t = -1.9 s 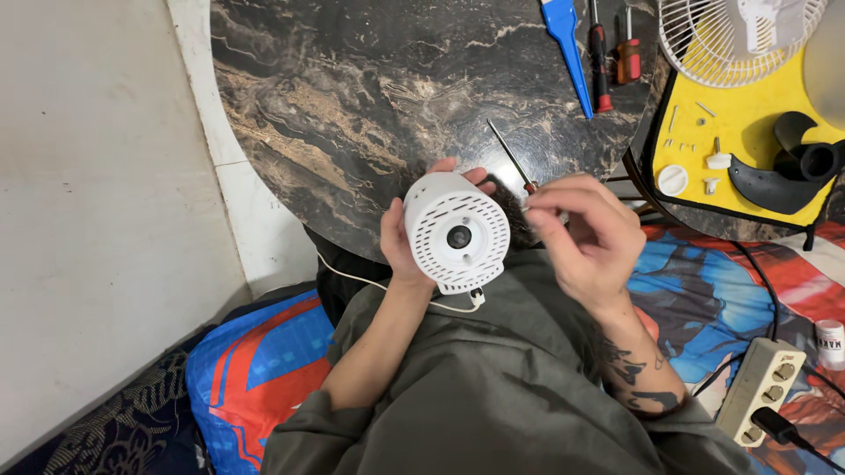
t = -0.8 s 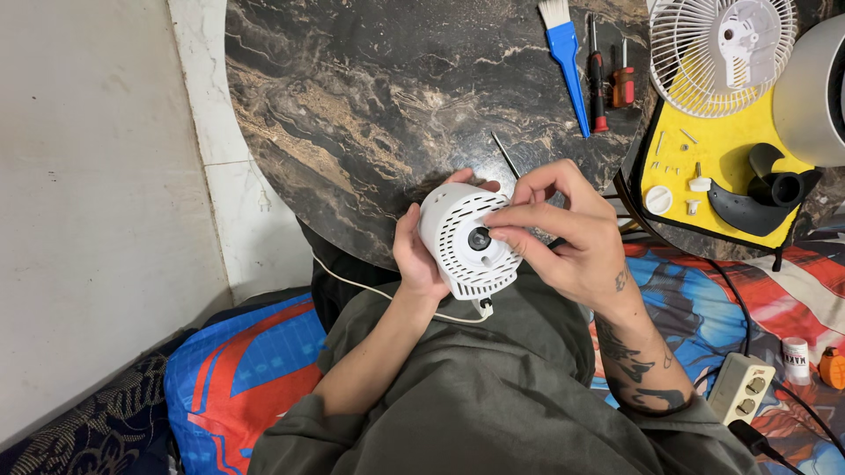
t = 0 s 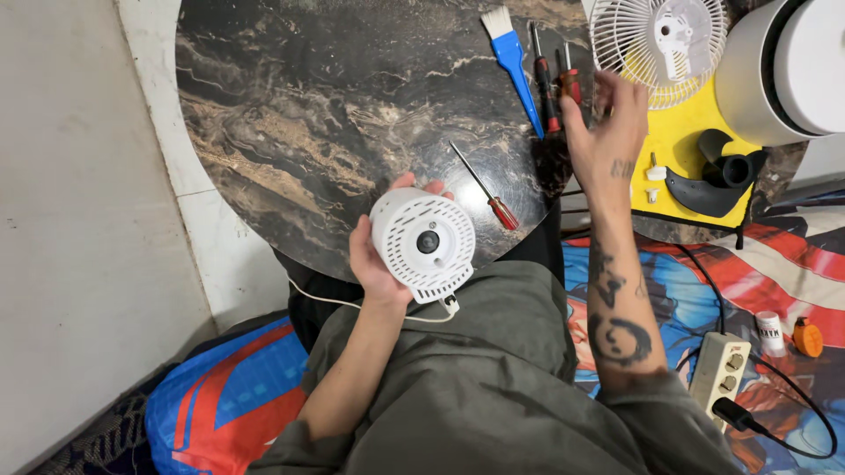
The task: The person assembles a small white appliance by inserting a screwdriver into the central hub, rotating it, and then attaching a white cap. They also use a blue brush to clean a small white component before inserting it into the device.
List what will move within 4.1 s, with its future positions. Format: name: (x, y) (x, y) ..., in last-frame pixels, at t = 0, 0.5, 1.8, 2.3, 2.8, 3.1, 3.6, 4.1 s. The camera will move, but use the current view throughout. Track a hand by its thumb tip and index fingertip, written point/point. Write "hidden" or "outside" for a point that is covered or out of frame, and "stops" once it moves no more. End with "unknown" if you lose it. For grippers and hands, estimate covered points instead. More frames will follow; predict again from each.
stubby red screwdriver: (569, 82) (592, 117) (451, 225) (443, 230) (422, 231) (443, 230) (430, 237) (426, 224)
left hand: (359, 217)/(411, 177) (349, 214)/(397, 170) (353, 214)/(402, 168) (353, 215)/(401, 168) stops
right hand: (568, 103)/(593, 83) (591, 129)/(602, 108) (487, 228)/(465, 215) (477, 235)/(452, 223) (493, 268)/(419, 230) (462, 265)/(419, 235) (434, 254)/(428, 210) (466, 249)/(408, 214)

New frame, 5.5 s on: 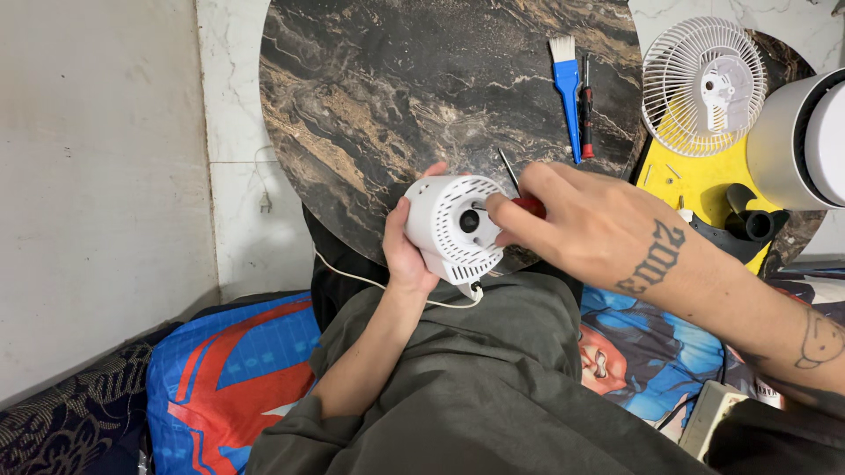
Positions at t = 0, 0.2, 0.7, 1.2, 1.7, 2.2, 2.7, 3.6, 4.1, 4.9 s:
stubby red screwdriver: (515, 206) (492, 208) (500, 207) (508, 209) (516, 213) (527, 207) (515, 205) (527, 204) (536, 215) (525, 206)
left hand: (402, 198)/(444, 165) (402, 198)/(441, 165) (407, 198)/(443, 166) (410, 199)/(443, 169) (413, 206)/(438, 171) (417, 202)/(438, 168) (408, 199)/(436, 170) (416, 195)/(432, 164) (439, 219)/(434, 164) (437, 203)/(436, 163)
right hand: (510, 245)/(497, 206) (511, 238)/(514, 202) (527, 233)/(513, 208) (510, 244)/(517, 201) (511, 228)/(537, 201) (527, 228)/(540, 203) (562, 228)/(527, 187) (540, 229)/(534, 189) (530, 228)/(539, 223) (553, 225)/(537, 188)

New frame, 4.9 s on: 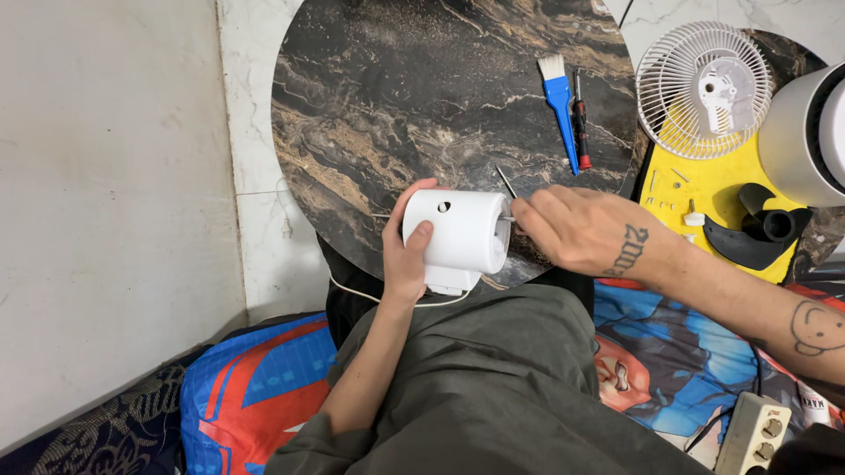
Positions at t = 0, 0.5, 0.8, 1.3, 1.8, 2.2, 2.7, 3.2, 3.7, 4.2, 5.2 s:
white fan motor housing: (456, 234) (458, 233) (442, 226) (441, 228) (448, 221) (447, 210) (449, 203) (459, 201) (430, 185) (430, 194) (430, 207)
stubby red screwdriver: (512, 219) (522, 222) (519, 221) (495, 256) (496, 238) (496, 224) (512, 214) (516, 213) (552, 183) (521, 128) (526, 136)
long screwdriver with red handle: (507, 183) (507, 183) (507, 183) (507, 183) (507, 183) (507, 183) (507, 183) (507, 183) (507, 183) (507, 183) (528, 164)
left hand: (431, 220)/(431, 183) (438, 232)/(425, 184) (402, 220)/(411, 174) (395, 234)/(409, 173) (412, 222)/(415, 165) (418, 200)/(416, 155) (432, 200)/(420, 150) (441, 199)/(429, 149) (397, 182)/(392, 135) (386, 181)/(401, 135) (376, 176)/(426, 143)
right hand: (541, 235)/(521, 201) (520, 240)/(520, 211) (526, 242)/(526, 210) (519, 276)/(506, 238) (531, 257)/(509, 219) (516, 242)/(511, 212) (507, 236)/(507, 212) (511, 230)/(509, 208) (555, 198)/(551, 173) (527, 145)/(535, 120) (525, 170)/(533, 161)

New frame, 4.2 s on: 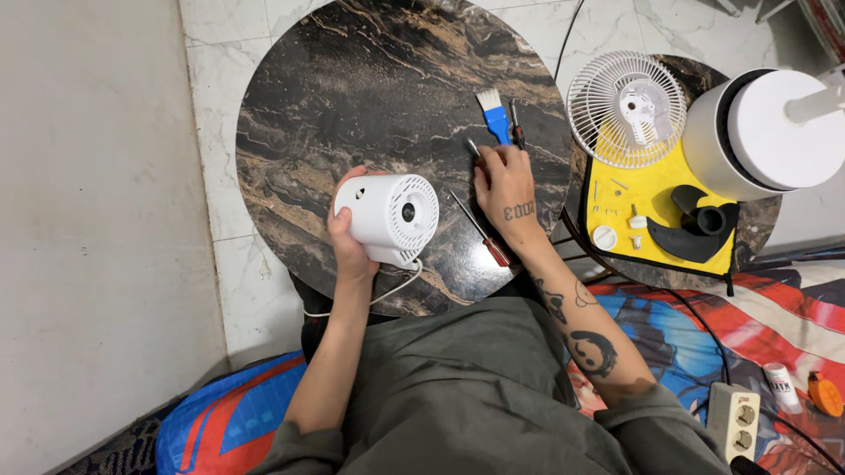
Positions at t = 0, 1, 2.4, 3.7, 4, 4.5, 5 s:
white fan motor housing: (387, 215) (387, 227) (445, 206) (429, 209) (421, 213) stops
long screwdriver with red handle: (481, 231) (477, 182) stops
round white knob cap: (605, 237) (605, 237) (612, 239) (493, 201) (484, 203) (424, 202) (399, 207)
left hand: (349, 208)/(362, 168) (340, 206)/(385, 173) (391, 167)/(439, 165) (413, 168)/(408, 170) (392, 193)/(394, 169) (407, 210)/(423, 174) (376, 216)/(401, 181)
right hand: (480, 168)/(484, 146) (481, 190)/(486, 182) (628, 242)/(628, 233) (501, 208)/(509, 199) (494, 209)/(509, 196) (453, 203)/(457, 193) (490, 141)/(507, 139)

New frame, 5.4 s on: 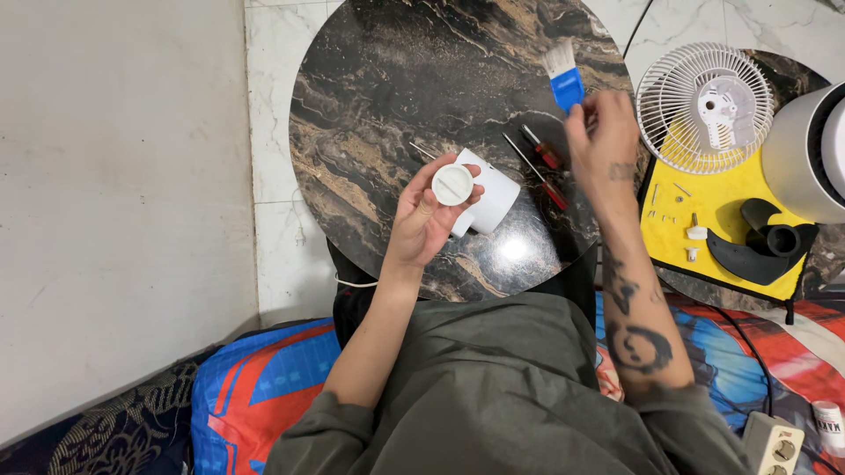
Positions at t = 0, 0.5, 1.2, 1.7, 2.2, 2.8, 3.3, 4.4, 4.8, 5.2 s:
round white knob cap: (452, 185) (449, 178) (456, 189) (447, 188) (455, 189) (461, 199) (463, 201) (464, 190) (469, 194) (470, 194)
blue brush: (569, 95) (575, 170) (528, 215) (485, 212) (520, 215) (520, 215) (565, 186) (508, 229) (529, 215) (583, 191)
left hand: (428, 189)/(454, 153) (425, 185)/(448, 153) (441, 200)/(458, 163) (431, 197)/(450, 161) (438, 203)/(454, 164) (440, 206)/(462, 172) (438, 208)/(464, 177) (446, 198)/(470, 168) stops
right hand: (572, 106)/(578, 109) (564, 180)/(560, 163) (509, 191)/(522, 196) (480, 210)/(485, 194) (479, 212)/(488, 208) (487, 201)/(494, 198) (527, 181)/(543, 178) (491, 213)/(497, 210) (492, 208)/(491, 197) (553, 174)/(562, 181)

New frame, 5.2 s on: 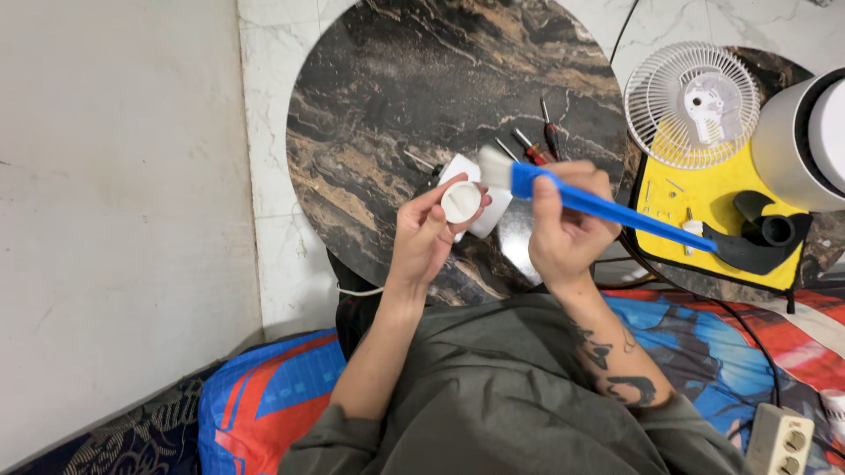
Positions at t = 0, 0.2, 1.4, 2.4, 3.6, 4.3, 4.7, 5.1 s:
white fan motor housing: (475, 194) (475, 194) (475, 194) (475, 194) (475, 194) (470, 197) (460, 197) (440, 189)
round white knob cap: (461, 202) (460, 196) (452, 197) (470, 216) (467, 208) (523, 203) (527, 186) (522, 191)
blue brush: (568, 195) (522, 214) (545, 200) (544, 206) (581, 119) stops
left hand: (439, 209)/(464, 178) (439, 201)/(466, 175) (439, 189)/(449, 178) (458, 225)/(473, 193) (452, 200)/(467, 196) (478, 225)/(431, 164) (464, 233)/(426, 171) (442, 227)/(411, 169)
right hand: (537, 179)/(547, 186) (498, 210)/(512, 216) (526, 195)/(525, 208) (501, 204)/(506, 208) (538, 189)/(543, 155) (530, 207)/(524, 211) (533, 193)/(525, 192) (511, 200)/(524, 199)

